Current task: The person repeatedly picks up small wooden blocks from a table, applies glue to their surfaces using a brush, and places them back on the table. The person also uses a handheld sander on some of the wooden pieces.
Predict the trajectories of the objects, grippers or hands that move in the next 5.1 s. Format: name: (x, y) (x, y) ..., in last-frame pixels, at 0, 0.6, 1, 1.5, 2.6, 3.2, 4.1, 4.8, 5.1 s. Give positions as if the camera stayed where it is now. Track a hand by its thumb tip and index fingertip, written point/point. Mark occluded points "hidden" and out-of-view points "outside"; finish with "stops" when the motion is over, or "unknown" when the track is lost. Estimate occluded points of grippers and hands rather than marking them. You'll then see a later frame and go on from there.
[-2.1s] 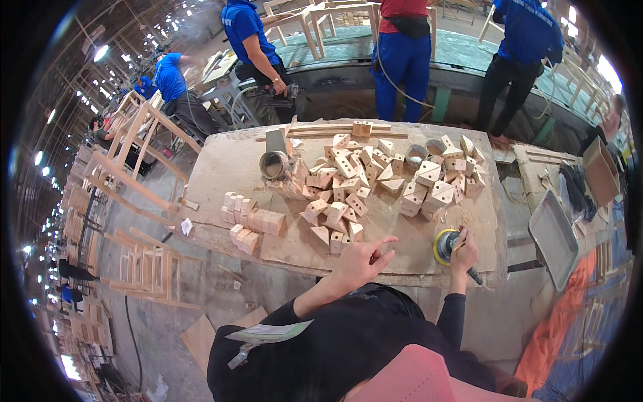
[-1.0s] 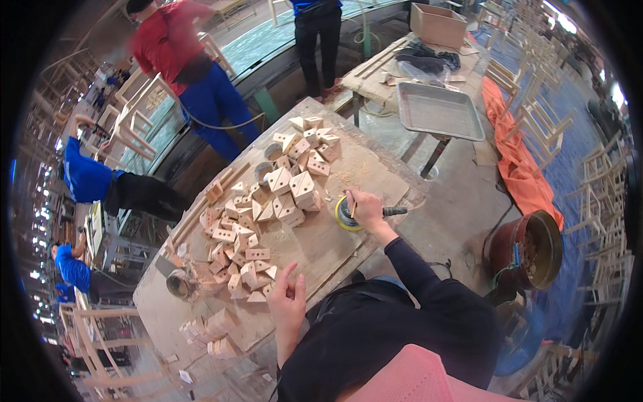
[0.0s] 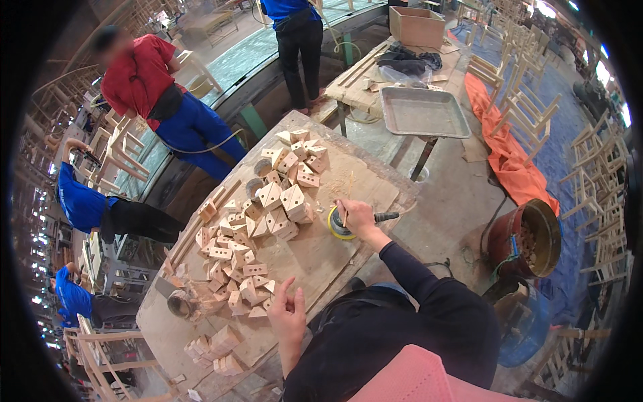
left hand: (300, 291)/(293, 280) (300, 287)/(292, 276) (300, 283)/(293, 272) (306, 277)/(300, 265) (306, 279)/(300, 268) (307, 286)/(299, 273) (306, 290)/(299, 279) (303, 294)/(295, 281) (300, 299)/(291, 288)

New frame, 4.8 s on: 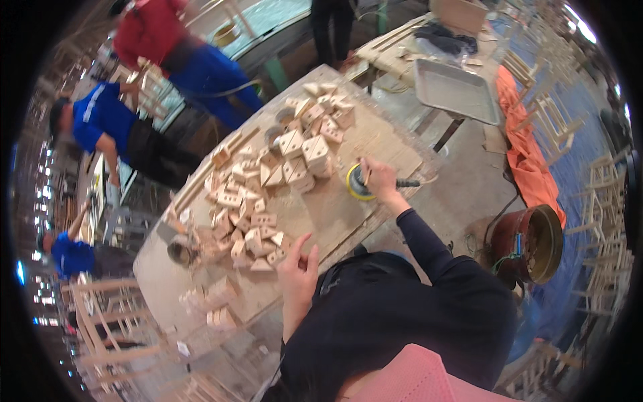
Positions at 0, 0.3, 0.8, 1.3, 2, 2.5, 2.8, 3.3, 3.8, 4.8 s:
thin wooden glue brush: (366, 173) (374, 171) (375, 170) (377, 167) hidden hidden hidden (301, 224) (308, 218) (371, 146)
pair of drilled wooden corner blocks: (241, 253) (241, 253) (241, 253) (246, 247) (252, 237) (242, 251) (241, 244) (278, 218) (284, 217) (333, 228)
left hand: (316, 249)/(309, 235) (313, 255)/(304, 241) (285, 264)/(277, 256) (244, 239)/(235, 230) (250, 239)/(244, 230) (243, 255)/(231, 247) (245, 251)/(231, 245) (263, 234)/(257, 221) (273, 234)/(263, 221) (337, 240)/(322, 218)
right hand: (364, 160)/(362, 160) (368, 158)/(365, 157) (368, 157)/(364, 157) (370, 155)/(367, 154) (351, 111)/(351, 98) (360, 103)/(369, 93) (337, 162)/(337, 154) (282, 225)/(288, 213) (285, 233)/(290, 208) (363, 190)/(362, 162)

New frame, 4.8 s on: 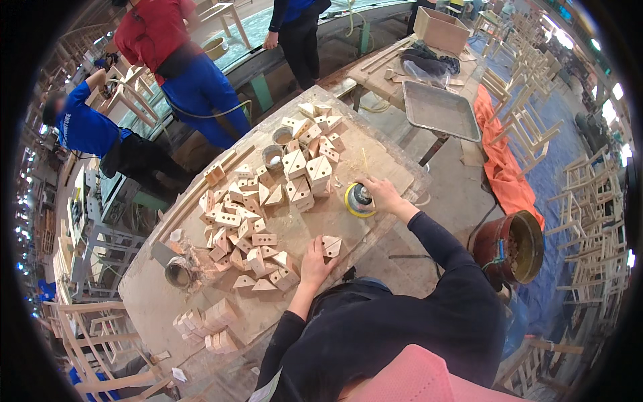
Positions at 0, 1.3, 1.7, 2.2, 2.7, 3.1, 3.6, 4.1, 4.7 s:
thin wooden glue brush: (366, 166) (375, 176) (364, 175) (323, 213) (318, 226) (290, 252) (243, 280) (199, 265) (200, 255)
pair of drilled wooden corner blocks: (331, 246) (326, 249) (309, 245) (311, 254) (293, 245) (258, 265) (216, 302) (176, 326) (172, 329)
left hand: (337, 257)/(321, 236) (337, 255)/(317, 237) (325, 251)/(301, 234) (325, 267)/(305, 237) (288, 261)/(273, 241) (263, 271)/(255, 253) (221, 306)/(227, 285) (174, 331)/(177, 310) (171, 334)/(174, 317)
right hand: (360, 207)/(358, 181) (360, 216)/(361, 191) (351, 205)/(356, 178) (319, 232)/(313, 223) (297, 240)/(296, 226) (275, 278)/(268, 265) (237, 297)/(224, 282) (196, 266)/(194, 262) (193, 261)/(195, 260)

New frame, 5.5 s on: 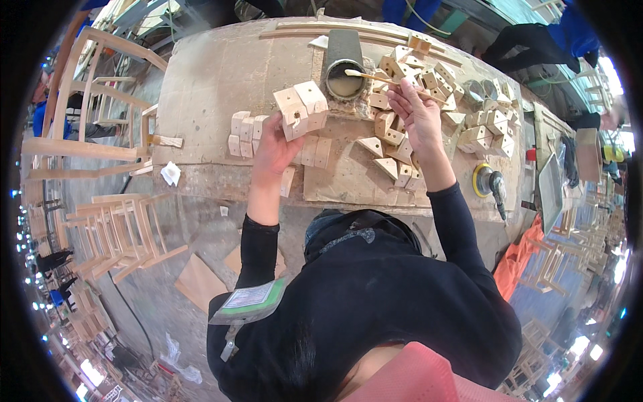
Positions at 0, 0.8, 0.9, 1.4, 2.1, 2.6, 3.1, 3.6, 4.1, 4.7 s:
thin wooden glue brush: (395, 84) (407, 107) (408, 110) (419, 110) (434, 117) (426, 131) (416, 150) (423, 122) (397, 131) (453, 135)
pair of drilled wooden corner blocks: (301, 109) (330, 116) (330, 116) (337, 123) (346, 113) (337, 104) (341, 104) (333, 99) (314, 91) (302, 26)
left hand: (275, 112)/(295, 102) (293, 120)/(328, 102) (293, 121)/(328, 104) (286, 117)/(344, 101) (329, 129)/(334, 91) (372, 128)/(303, 86) (375, 129)/(301, 86) (356, 131)/(288, 87) (336, 120)/(271, 82) (315, 27)/(291, 26)
right hand: (407, 84)/(400, 84) (417, 105)/(418, 108) (421, 106)/(421, 110) (433, 108)/(431, 109) (448, 114)/(449, 120) (435, 138)/(444, 138) (428, 154)/(436, 155) (430, 131)/(437, 132) (400, 143)/(410, 143) (456, 142)/(459, 145)

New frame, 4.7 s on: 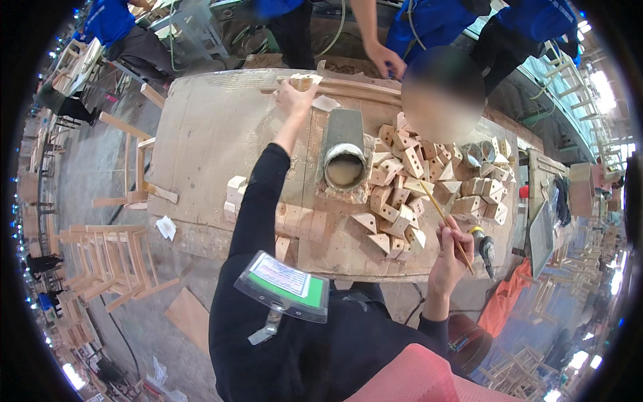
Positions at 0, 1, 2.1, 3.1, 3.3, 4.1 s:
thin wooden glue brush: (447, 224) (419, 216) (401, 201) (383, 181) (385, 181) (385, 187)
pair of drilled wooden corner blocks: (302, 82) (318, 83) stops
pair of drilled wooden corner blocks: (235, 198) (243, 199) (223, 179) (264, 193) (274, 193) (304, 191)
left hand: (316, 85)/(291, 80) (250, 202)/(239, 171) (201, 184)/(236, 170) (244, 198)/(256, 178) (252, 191)/(270, 175) (275, 184)/(309, 174)
right hand: (449, 232)/(452, 235) (424, 220)/(419, 205) (406, 204)/(406, 194) (386, 179)/(381, 176) (389, 179)/(383, 179) (397, 188)/(390, 186)

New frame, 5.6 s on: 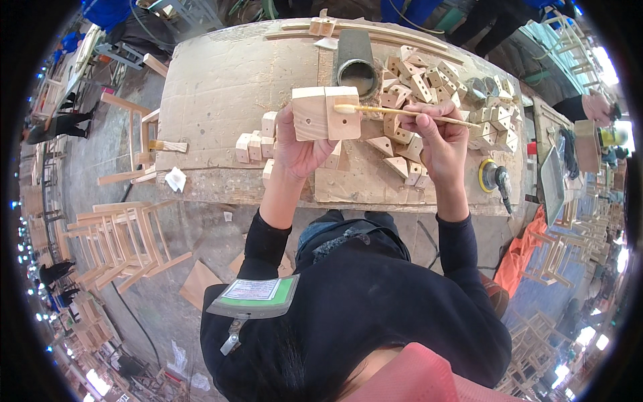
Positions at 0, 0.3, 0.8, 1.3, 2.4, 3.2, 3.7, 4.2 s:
thin wooden glue brush: (407, 113) (408, 124) (402, 130) (386, 145) (382, 121) (484, 132) (479, 130) (485, 144)
pair of drilled wooden corner blocks: (327, 113) (327, 111) (318, 98) (312, 96) (305, 84) (247, 62) (289, 45) (290, 28)
left hand: (277, 107)/(339, 95) (279, 109)/(333, 92) (349, 116)/(289, 81) (345, 113)/(280, 80) (331, 114)/(268, 74) (253, 56)/(243, 65) (299, 44)/(275, 48) (301, 30)/(274, 26)
right hand: (423, 115)/(428, 114) (423, 122)/(432, 125) (413, 135)/(421, 138) (393, 153)/(404, 150) (389, 134)/(398, 133) (488, 147)/(490, 148) (482, 142)/(483, 142) (486, 153)/(488, 153)

